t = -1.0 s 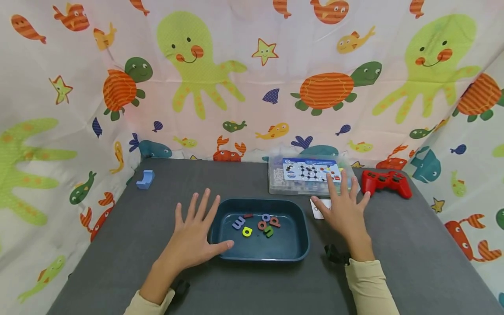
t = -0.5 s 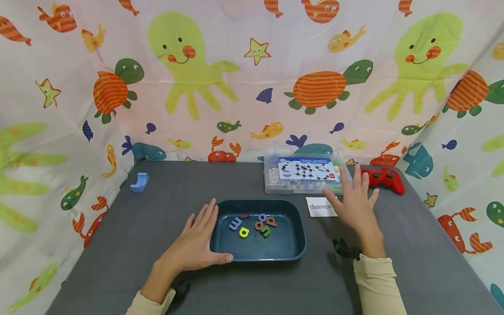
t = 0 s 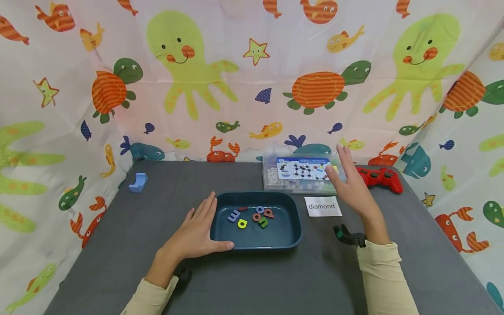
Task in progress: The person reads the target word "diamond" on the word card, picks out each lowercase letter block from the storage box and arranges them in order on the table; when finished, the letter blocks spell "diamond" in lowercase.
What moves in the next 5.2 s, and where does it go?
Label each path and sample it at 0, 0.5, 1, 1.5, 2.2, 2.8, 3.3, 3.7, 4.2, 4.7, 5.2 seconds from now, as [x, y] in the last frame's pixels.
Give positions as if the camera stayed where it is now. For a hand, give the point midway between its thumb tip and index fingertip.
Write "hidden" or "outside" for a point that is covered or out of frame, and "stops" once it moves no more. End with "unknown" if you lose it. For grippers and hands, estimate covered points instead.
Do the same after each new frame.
red letter d block: [257, 217] [257, 217] [257, 217] [257, 217] [257, 217] [252, 219] [248, 225] [248, 223] [250, 223] [250, 224] [251, 216]
right hand: [331, 156] [289, 143] [256, 167] [247, 202] [255, 212] [253, 215] [250, 220] [252, 223] [253, 227] [252, 224] [251, 213]

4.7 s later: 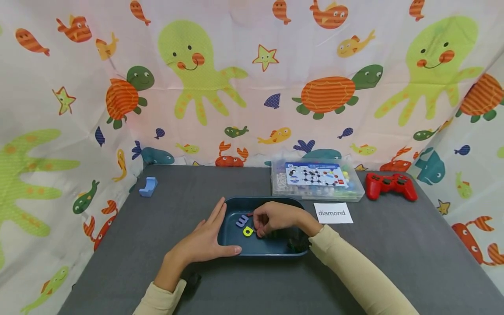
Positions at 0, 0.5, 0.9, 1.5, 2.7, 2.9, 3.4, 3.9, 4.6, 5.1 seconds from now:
red letter d block: [260, 233] [261, 224] [269, 216] [289, 209] [303, 205] [308, 205] [317, 211] [327, 224] [327, 233] [327, 233]
right hand: [261, 230] [259, 219] [266, 211] [285, 204] [305, 205] [309, 202] [321, 210] [330, 221] [330, 228] [329, 230]

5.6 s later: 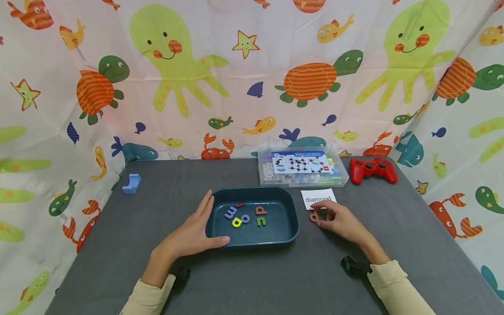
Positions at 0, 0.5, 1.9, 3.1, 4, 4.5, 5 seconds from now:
right hand: [315, 214] [316, 214] [280, 160] [239, 192] [241, 212] [245, 212] [248, 213]

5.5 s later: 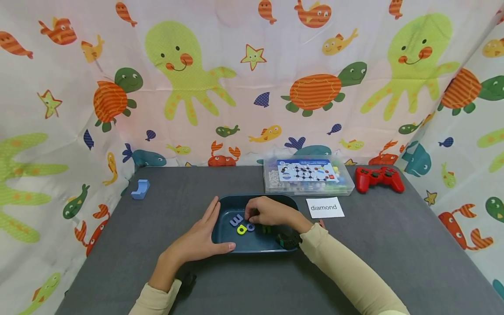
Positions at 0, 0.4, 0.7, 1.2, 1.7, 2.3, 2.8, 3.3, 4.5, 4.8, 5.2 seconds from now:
red letter i block: [249, 218] [246, 213] [246, 209] [254, 202] [270, 198] [289, 197] [305, 200] [315, 206] [332, 221] [330, 224] [329, 224]
right hand: [250, 219] [244, 210] [245, 207] [257, 202] [271, 195] [292, 194] [309, 199] [316, 200] [332, 220] [328, 224] [330, 225]

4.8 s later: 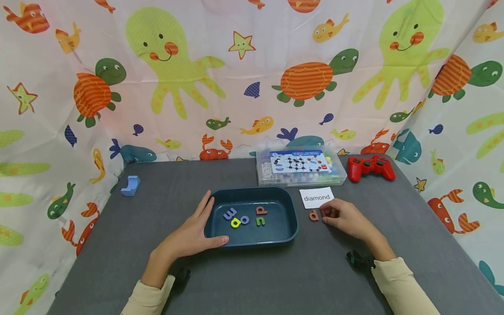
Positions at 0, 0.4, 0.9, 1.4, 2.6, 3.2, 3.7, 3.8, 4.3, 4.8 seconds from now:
right hand: [322, 213] [323, 214] [322, 214] [321, 214] [321, 213] [322, 215] [323, 209] [326, 204] [329, 171] [312, 152]

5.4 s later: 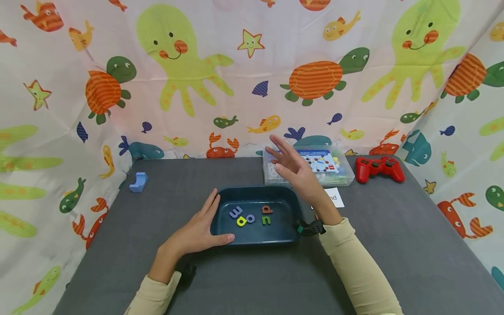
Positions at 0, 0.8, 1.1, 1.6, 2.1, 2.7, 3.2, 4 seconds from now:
right hand: [276, 151] [240, 182] [238, 194] [239, 213] [242, 219] [240, 222] [239, 222] [240, 216]

